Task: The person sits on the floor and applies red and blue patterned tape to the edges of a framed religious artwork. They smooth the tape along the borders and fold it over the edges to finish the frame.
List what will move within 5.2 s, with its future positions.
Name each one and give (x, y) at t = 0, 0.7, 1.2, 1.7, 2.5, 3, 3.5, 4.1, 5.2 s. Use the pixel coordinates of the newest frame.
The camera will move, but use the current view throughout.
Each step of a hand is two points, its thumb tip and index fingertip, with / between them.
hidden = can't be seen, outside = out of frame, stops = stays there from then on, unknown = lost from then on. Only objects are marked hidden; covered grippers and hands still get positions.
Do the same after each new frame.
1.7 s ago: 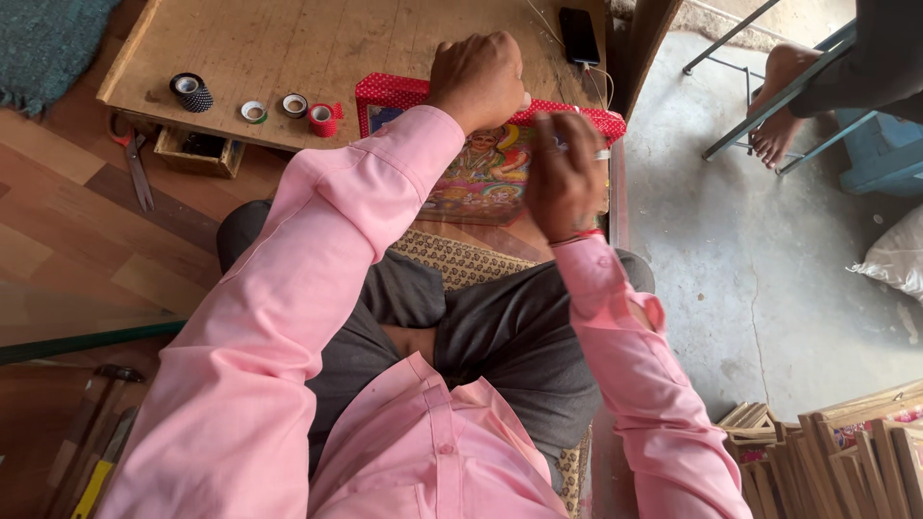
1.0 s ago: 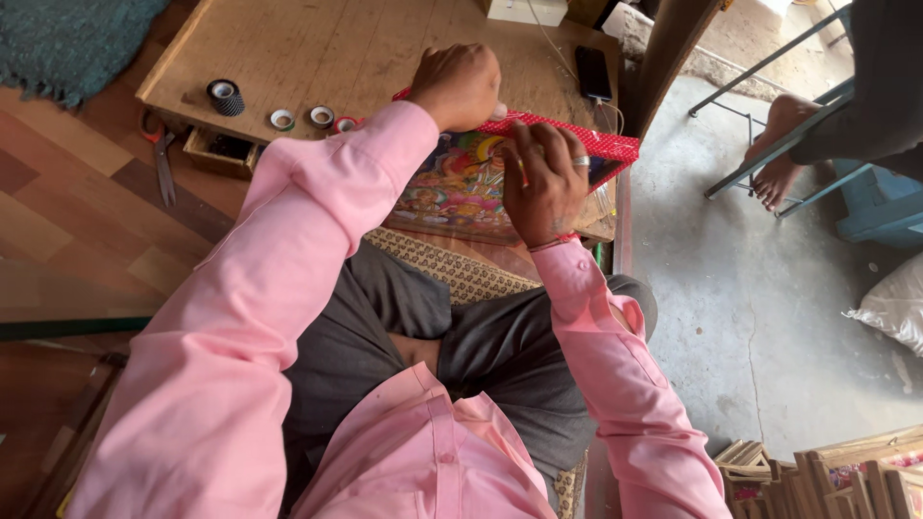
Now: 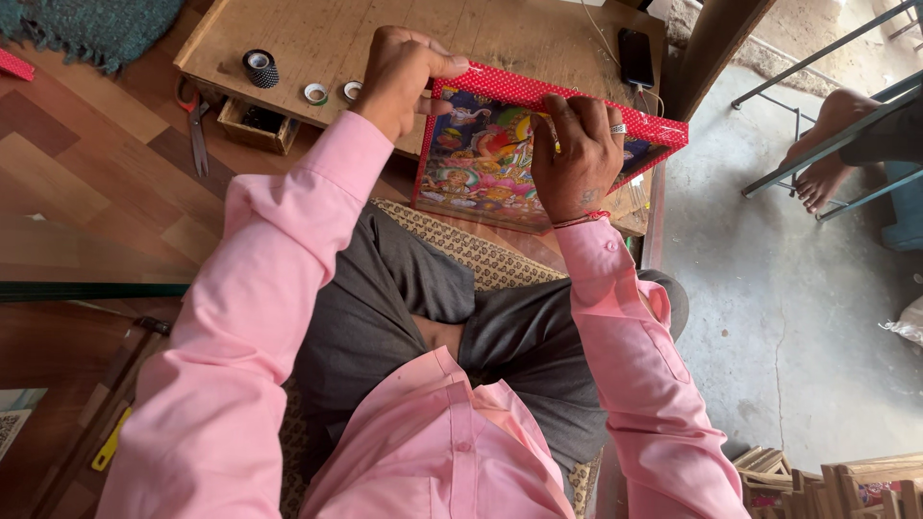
framed religious picture with red border: (516, 153) (565, 154) (546, 139) (552, 135) (561, 128) (559, 124) (575, 144) (567, 147) (558, 157)
right hand: (537, 121)/(548, 99) (504, 115)/(500, 76) (666, 140)/(669, 124) (630, 195)/(650, 200) (628, 175)/(642, 168) (675, 158)/(675, 163) (638, 163)/(642, 152) (614, 167)/(614, 157) (584, 180)/(604, 171)

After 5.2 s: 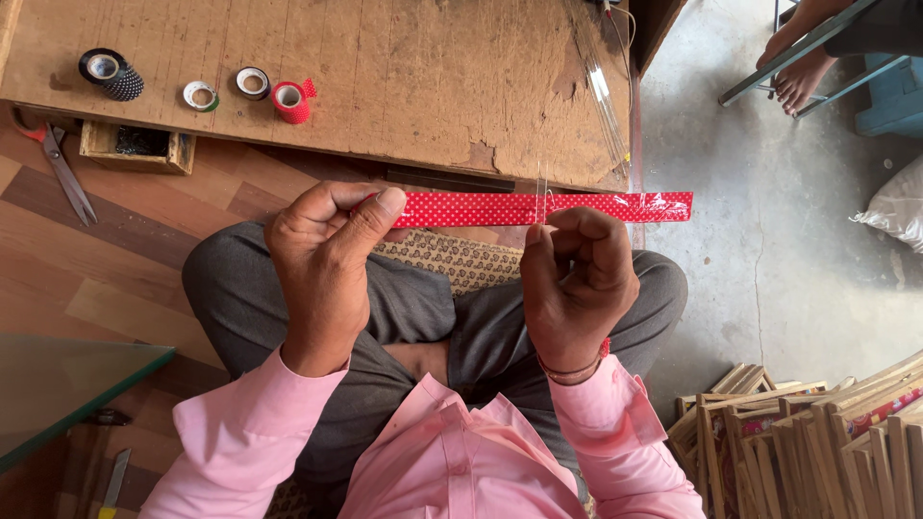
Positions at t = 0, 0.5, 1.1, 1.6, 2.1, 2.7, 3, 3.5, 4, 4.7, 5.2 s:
framed religious picture with red border: (498, 211) (502, 204) (511, 158) (478, 169) (465, 173) (459, 171) (445, 170) (447, 172) (521, 143) (518, 168) (517, 175)
left hand: (390, 195)/(389, 195) (395, 184)/(394, 188) (372, 98)/(371, 110) (367, 101)/(374, 115) (362, 103)/(364, 109) (355, 99)/(354, 112) (356, 106)/(355, 106) (403, 111)/(388, 81) (560, 153)/(542, 42) (572, 119)/(529, 121) (580, 99)/(538, 91)
right hand: (536, 228)/(560, 219) (710, 201)/(748, 189) (638, 132)/(624, 129) (512, 134)/(534, 79) (479, 112)/(497, 120) (493, 97)/(510, 48) (453, 158)/(446, 128) (468, 151)/(463, 133) (679, 115)/(661, 108) (664, 118)/(655, 125) (591, 155)/(611, 128)

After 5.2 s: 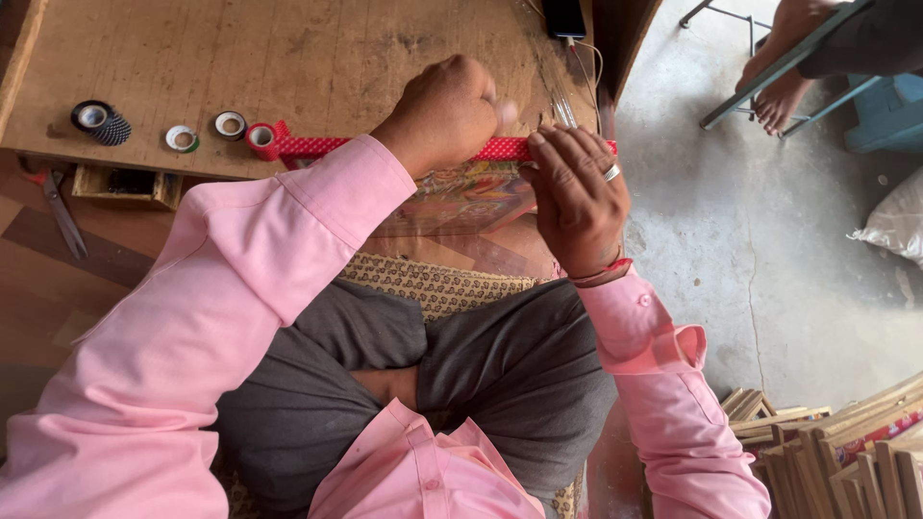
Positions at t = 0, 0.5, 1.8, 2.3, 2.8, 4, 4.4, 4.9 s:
framed religious picture with red border: (461, 185) (445, 169) (469, 170) (447, 169) (431, 170) (458, 180) stops
left hand: (518, 115)/(481, 110) (434, 141)/(408, 132) (421, 140)/(441, 117) (409, 149)/(400, 138) (325, 139)/(296, 120) (453, 161)/(470, 125) (446, 160)/(474, 128) (445, 164)/(474, 130)
right hand: (522, 162)/(532, 134) (521, 140)/(520, 107) (579, 109)/(590, 101) (619, 106)/(581, 108) (609, 104)/(573, 107) (405, 231)/(428, 212) (405, 256)/(434, 223) (407, 262)/(432, 226)

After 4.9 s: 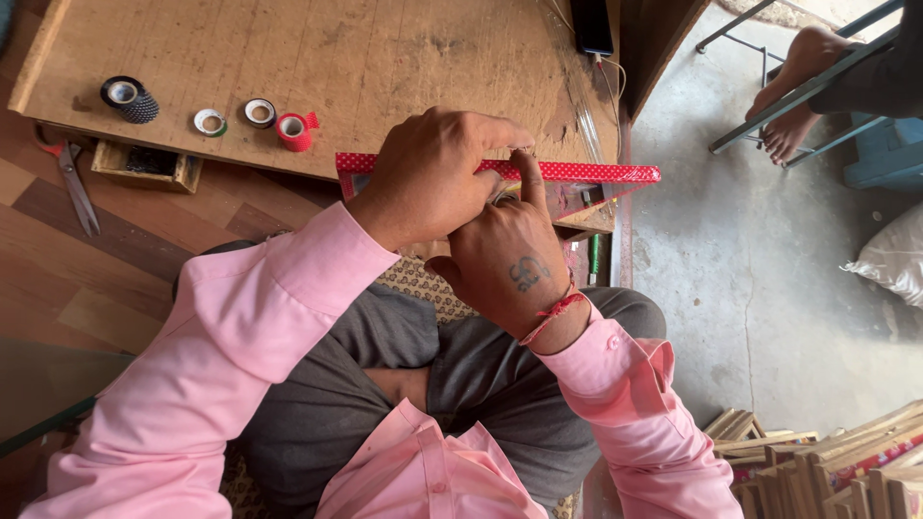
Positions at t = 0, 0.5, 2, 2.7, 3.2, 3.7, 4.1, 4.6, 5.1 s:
framed religious picture with red border: (498, 195) (490, 202) (479, 216) (490, 196) (494, 196) (473, 186) (452, 184) (462, 186) (461, 186)
left hand: (488, 173)/(521, 143) (513, 156)/(507, 157) (511, 174)/(490, 173) (489, 168)/(503, 157) (485, 168)/(489, 110) (441, 183)/(420, 96) (371, 147)/(321, 83) (357, 100)/(352, 78) (477, 154)/(463, 124)
right hand: (437, 268)/(465, 234) (445, 242)/(465, 237) (503, 208)/(519, 188) (511, 191)/(520, 152) (509, 151)/(512, 148) (607, 139)/(600, 140) (620, 128)/(611, 106) (639, 118)/(595, 114) (639, 158)/(585, 138)

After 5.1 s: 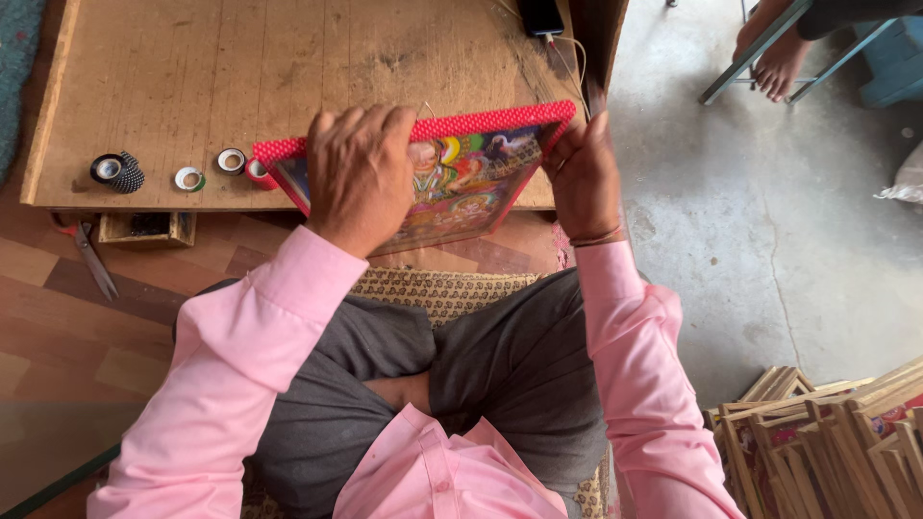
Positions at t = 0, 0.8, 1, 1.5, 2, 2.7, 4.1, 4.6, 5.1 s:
framed religious picture with red border: (430, 176) (467, 97) (471, 100) (519, 112) (484, 159) (468, 144) (484, 122) (506, 118) (487, 108)
red polka-dot tape roll: (261, 172) (261, 172) (261, 172) (258, 160) (246, 132) (241, 103) stops
left hand: (431, 142)/(413, 117) (310, 86)/(314, 105) (272, 92)/(301, 108) (327, 175)/(305, 165) (238, 133)/(226, 122) (297, 130)/(279, 113) (405, 200)/(355, 166) (427, 226)/(369, 162) (415, 222)/(356, 155)
right hand: (601, 121)/(549, 112) (651, 166)/(586, 151) (636, 186)/(559, 148) (553, 181)/(545, 162) (529, 208)/(528, 178) (497, 197)/(491, 186) (649, 129)/(718, 130) (573, 148)/(570, 139) (556, 160)/(556, 145)

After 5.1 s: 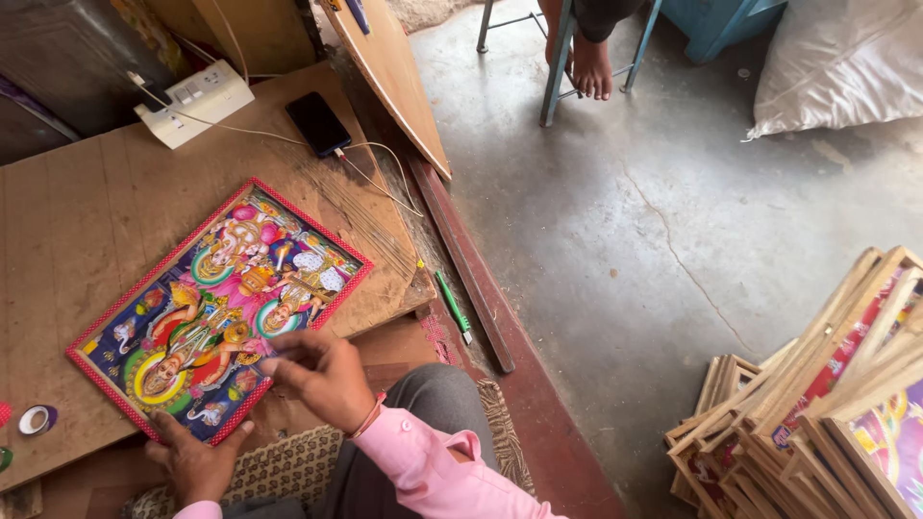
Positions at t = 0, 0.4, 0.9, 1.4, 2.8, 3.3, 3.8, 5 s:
framed religious picture with red border: (224, 313) (185, 343) (175, 345) (182, 338) (136, 401) stops
thin blue tape roll: (37, 420) (37, 420) (37, 420) (37, 420) (37, 420) (88, 431) (173, 445) (248, 455)
left hand: (250, 427)/(149, 412) (237, 429)/(164, 421) (250, 422)/(252, 420) (236, 428)/(239, 425) (172, 445)/(145, 456) (87, 457)/(71, 450) (147, 482)/(137, 473) (226, 483)/(225, 466)
right hand: (269, 363)/(272, 338) (484, 318)/(561, 312) (610, 337)/(599, 335) (571, 321)/(543, 306) (358, 337)/(368, 330) (354, 352)/(366, 343) (310, 410)/(308, 392) (247, 453)/(243, 446)

